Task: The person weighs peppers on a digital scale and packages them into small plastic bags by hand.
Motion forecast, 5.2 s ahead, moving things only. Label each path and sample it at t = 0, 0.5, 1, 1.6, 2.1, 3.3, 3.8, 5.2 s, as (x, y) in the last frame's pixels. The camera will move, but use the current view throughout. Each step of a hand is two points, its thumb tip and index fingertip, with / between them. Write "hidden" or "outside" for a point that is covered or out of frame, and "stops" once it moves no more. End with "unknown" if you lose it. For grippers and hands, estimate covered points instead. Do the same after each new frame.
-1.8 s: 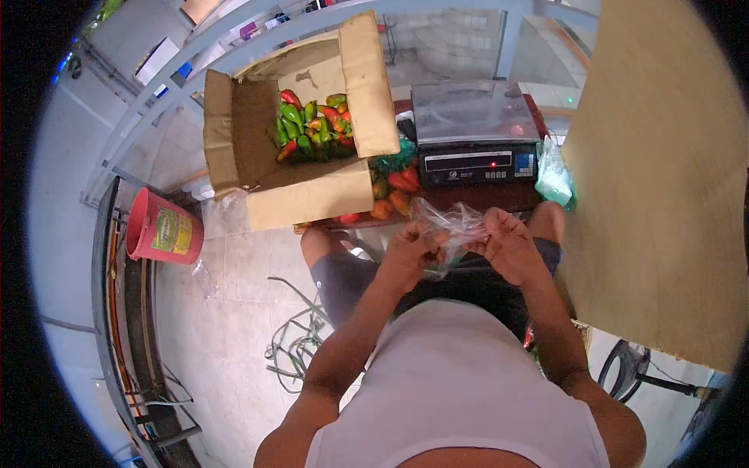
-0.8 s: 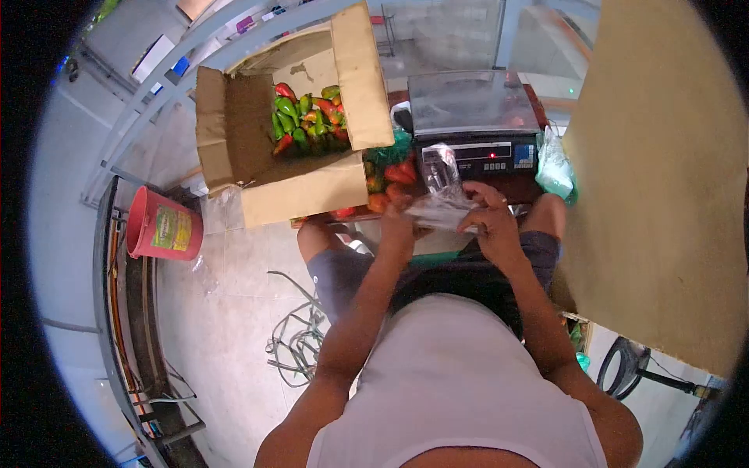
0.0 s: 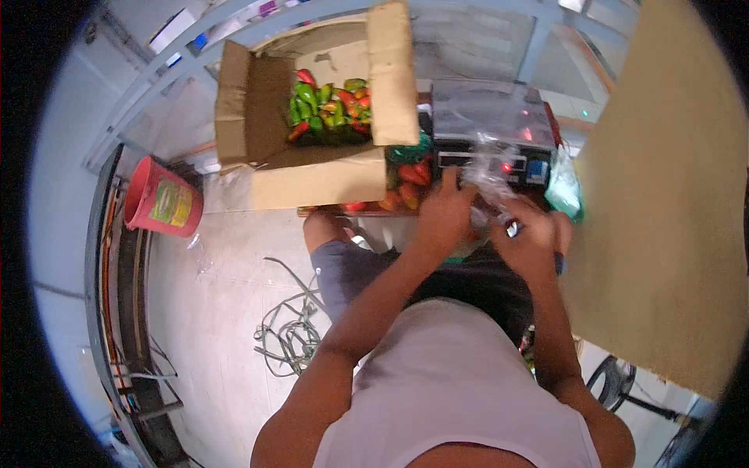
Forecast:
small clear plastic bag: (489, 181) (489, 183) (543, 204) (543, 206) (549, 208) (483, 166) (488, 84) (483, 107)
handful of red and green peppers: hidden hidden hidden hidden (300, 91) (483, 187) (491, 94) (483, 109)
long red-orange pepper with green patch: (298, 131) (298, 131) (298, 131) (298, 131) (298, 131) (298, 131) (298, 131) (310, 111)
left hand: (475, 213)/(484, 186) (398, 189)/(420, 161) (376, 114)/(372, 90) (336, 134)/(350, 118) (303, 94)/(301, 79) (464, 157)/(461, 144) (294, 88)/(292, 84) (307, 117)/(309, 100)
right hand: (501, 226)/(504, 203) (510, 218)/(503, 202) (544, 219)/(547, 212) (545, 217)/(546, 211) (542, 224)/(550, 215) (503, 159)/(495, 136) (520, 82)/(502, 52) (549, 213)/(555, 197)

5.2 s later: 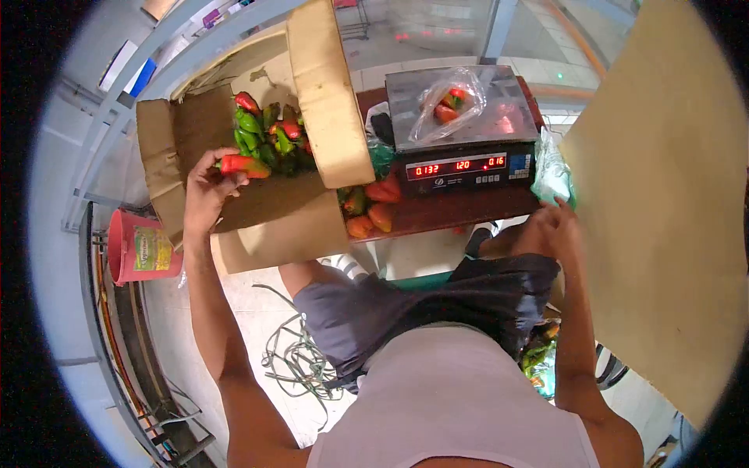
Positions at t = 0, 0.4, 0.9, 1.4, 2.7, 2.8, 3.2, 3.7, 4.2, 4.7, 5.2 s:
small clear plastic bag: (448, 106) (448, 106) (464, 91) (452, 106) (492, 357) (473, 332) (456, 339) (563, 274) (492, 334) (460, 284) (467, 250)
handful of red and green peppers: (449, 105) (449, 105) (462, 92) (450, 106) (470, 378) (465, 371) (462, 352) (557, 253) (490, 332) (459, 287) (474, 238)
long red-orange pepper with green patch: (243, 166) (235, 167) hidden hidden (473, 446) (468, 438) (474, 399) (541, 345) hidden hidden hidden
left hand: (240, 176)/(238, 153) (226, 179)/(222, 161) (453, 101)/(457, 83) (435, 98)/(446, 81) (523, 396)/(527, 387) (470, 369)/(473, 360) (447, 350)/(434, 340) (531, 382)/(546, 360) (445, 331)/(446, 315) (428, 313)/(440, 303) (454, 285)/(451, 283)
right hand: (538, 219)/(544, 200) (527, 232)/(528, 207) (482, 89)/(466, 64) (475, 99)/(468, 72) (451, 389)/(432, 366) (450, 386)/(430, 369) (453, 353)/(443, 344) (593, 346)/(595, 336) (497, 347)/(501, 336) (473, 300)/(484, 291) (480, 299)/(474, 281)

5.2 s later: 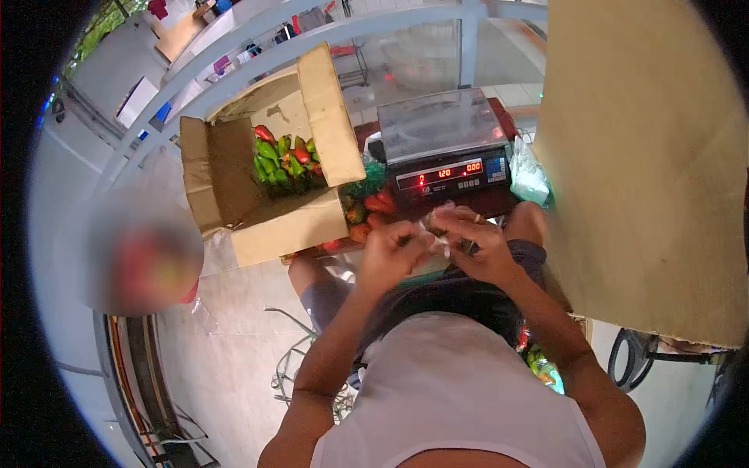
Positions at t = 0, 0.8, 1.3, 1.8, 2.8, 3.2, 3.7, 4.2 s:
small clear plastic bag: (445, 228) (474, 215) (537, 229) (568, 399) hidden hidden hidden hidden
handful of red and green peppers: (452, 221) (476, 214) (545, 219) (567, 400) hidden hidden hidden hidden
small clear plastic bag: hidden hidden hidden hidden hidden (531, 181) (543, 188) (557, 196)
left hand: (425, 237)/(425, 240) (462, 219)/(454, 200) (524, 231)/(524, 210) (519, 269)/(523, 255) (506, 205)/(508, 198) (526, 193)/(529, 185) (528, 185)/(527, 179) (525, 190)/(533, 170)
right hand: (448, 248)/(437, 226) (468, 223)/(464, 217) (562, 244)/(560, 234) (572, 382)/(572, 378) (531, 195)/(536, 195) (534, 198)/(536, 199) (543, 208)/(548, 208) (570, 229)/(580, 226)

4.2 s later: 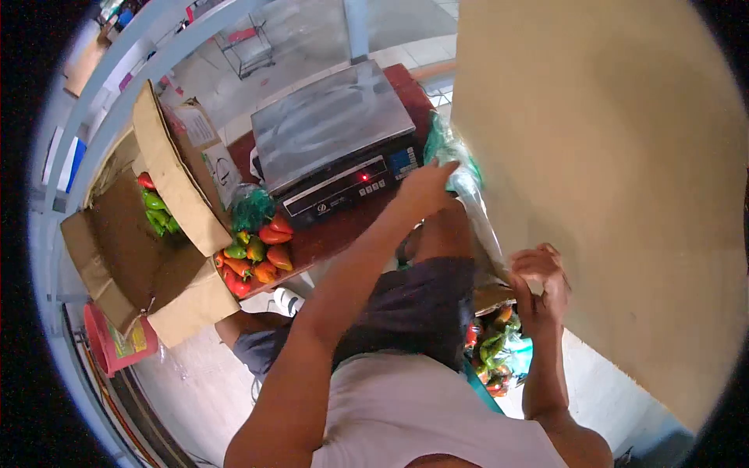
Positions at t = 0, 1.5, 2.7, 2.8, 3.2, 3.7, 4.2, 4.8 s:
small clear plastic bag: (483, 228) (337, 354) (328, 298) (332, 293) (336, 293) (311, 306) (403, 205) (406, 203)
left hand: (443, 190)/(452, 161) (308, 356)/(304, 355) (311, 306)/(309, 297) (315, 308)/(310, 299) (315, 316)/(316, 303) (310, 340)/(301, 328) (175, 208)/(157, 225) (170, 186)/(144, 176)
right hand: (504, 273)/(518, 274) (327, 332)/(321, 322) (356, 282)/(346, 258) (353, 281)/(347, 253) (360, 280)/(351, 265) (355, 312)/(329, 299) (423, 225)/(427, 205) (426, 220)/(431, 200)

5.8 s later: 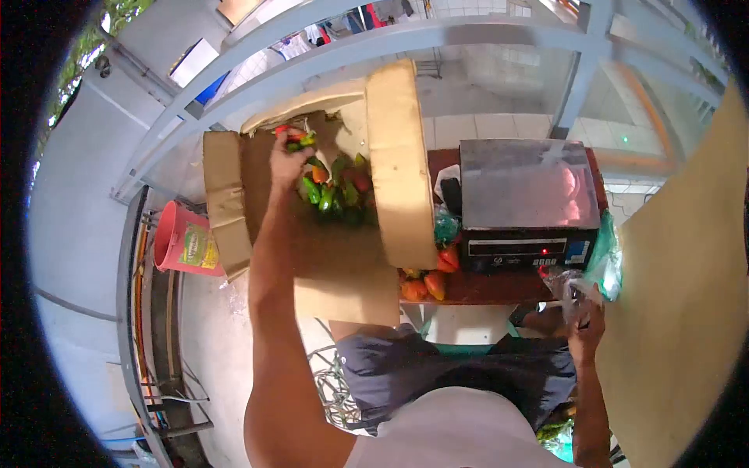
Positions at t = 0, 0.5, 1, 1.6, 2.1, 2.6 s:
handful of one red and three green peppers: (295, 138) (560, 187) (534, 197) stops
left hand: (310, 149)/(301, 135) (555, 225)/(569, 199) (532, 210)/(556, 183) (401, 157)/(408, 145) (334, 214)/(326, 206) (325, 214)/(319, 200)
right hand: (580, 313)/(592, 290) (586, 317)/(592, 303) (588, 320)/(596, 308) (585, 321)/(587, 307) stops

